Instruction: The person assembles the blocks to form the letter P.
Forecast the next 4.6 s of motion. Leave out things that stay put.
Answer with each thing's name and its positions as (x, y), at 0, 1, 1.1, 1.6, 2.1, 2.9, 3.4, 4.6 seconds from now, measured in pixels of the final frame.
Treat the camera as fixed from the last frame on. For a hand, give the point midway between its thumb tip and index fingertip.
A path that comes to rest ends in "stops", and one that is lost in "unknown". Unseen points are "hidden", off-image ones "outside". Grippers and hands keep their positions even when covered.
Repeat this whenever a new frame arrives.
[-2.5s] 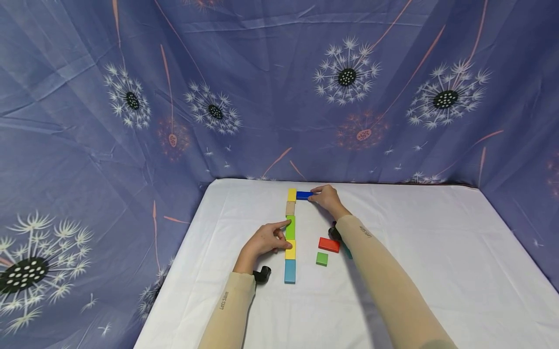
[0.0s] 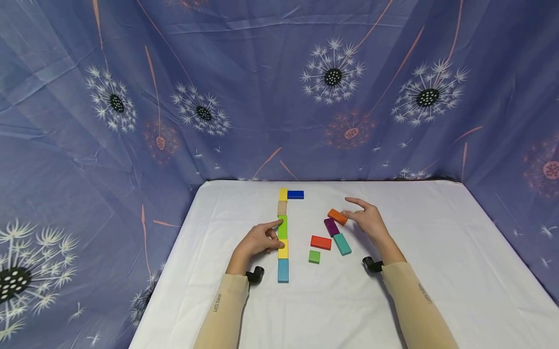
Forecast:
orange block: (337, 216) (337, 216) (337, 216) (338, 217) (339, 213) (335, 198) (329, 191) (317, 195)
right hand: (346, 207) (346, 219) (346, 220) (347, 223) (350, 214) (343, 198) (336, 192) (324, 194)

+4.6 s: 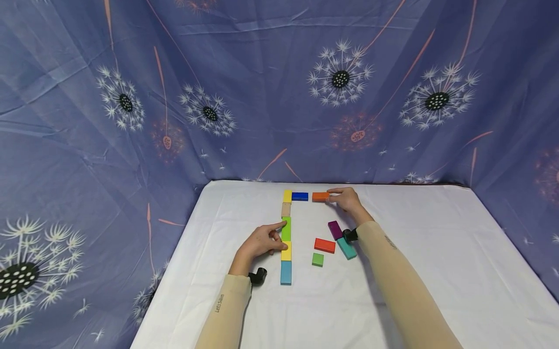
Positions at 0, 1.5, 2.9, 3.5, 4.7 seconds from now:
right hand: (329, 196) (325, 198) (328, 192) (341, 204) (338, 228)

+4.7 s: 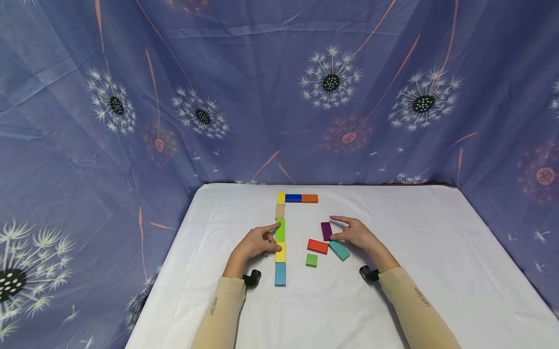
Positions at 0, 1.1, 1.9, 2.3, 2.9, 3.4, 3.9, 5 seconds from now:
purple block: (327, 231) (327, 230) (327, 232) (326, 228) (328, 221) (328, 212) (327, 207) (323, 204)
right hand: (331, 229) (331, 233) (330, 234) (330, 230) (332, 221) (331, 212) (330, 208) (327, 205)

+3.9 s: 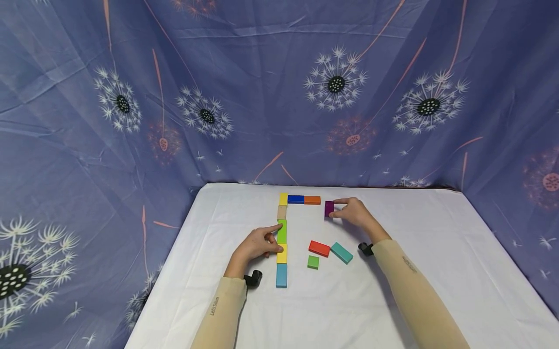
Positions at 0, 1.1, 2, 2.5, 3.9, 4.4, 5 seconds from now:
right hand: (333, 209) (330, 206) (328, 205) (328, 204) (329, 213) (322, 232) (316, 253)

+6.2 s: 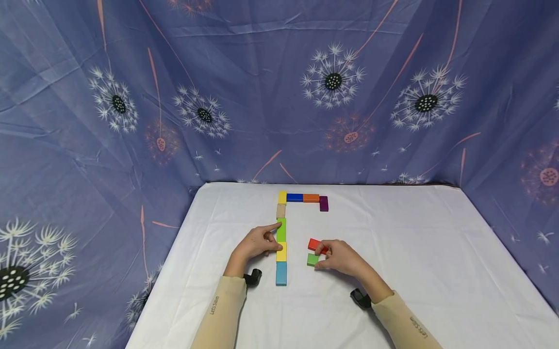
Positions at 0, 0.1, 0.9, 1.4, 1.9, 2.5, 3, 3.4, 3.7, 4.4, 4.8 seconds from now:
small green square block: (313, 260) (313, 260) (312, 259) (312, 247) (313, 232) (307, 221) (302, 217) (298, 216) (295, 218) (292, 220) (290, 220)
right hand: (317, 265) (317, 265) (316, 262) (316, 250) (316, 235) (311, 224) (306, 218) (301, 218) (298, 219) (294, 222) (292, 222)

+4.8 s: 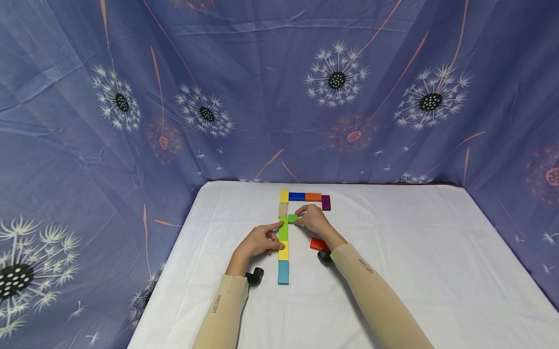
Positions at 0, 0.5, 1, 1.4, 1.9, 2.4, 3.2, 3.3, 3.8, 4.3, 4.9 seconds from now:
right hand: (295, 221) (294, 221) (305, 213) (317, 216) (328, 224) (331, 235) (327, 249) (327, 250) (329, 251) (328, 246) (328, 239)

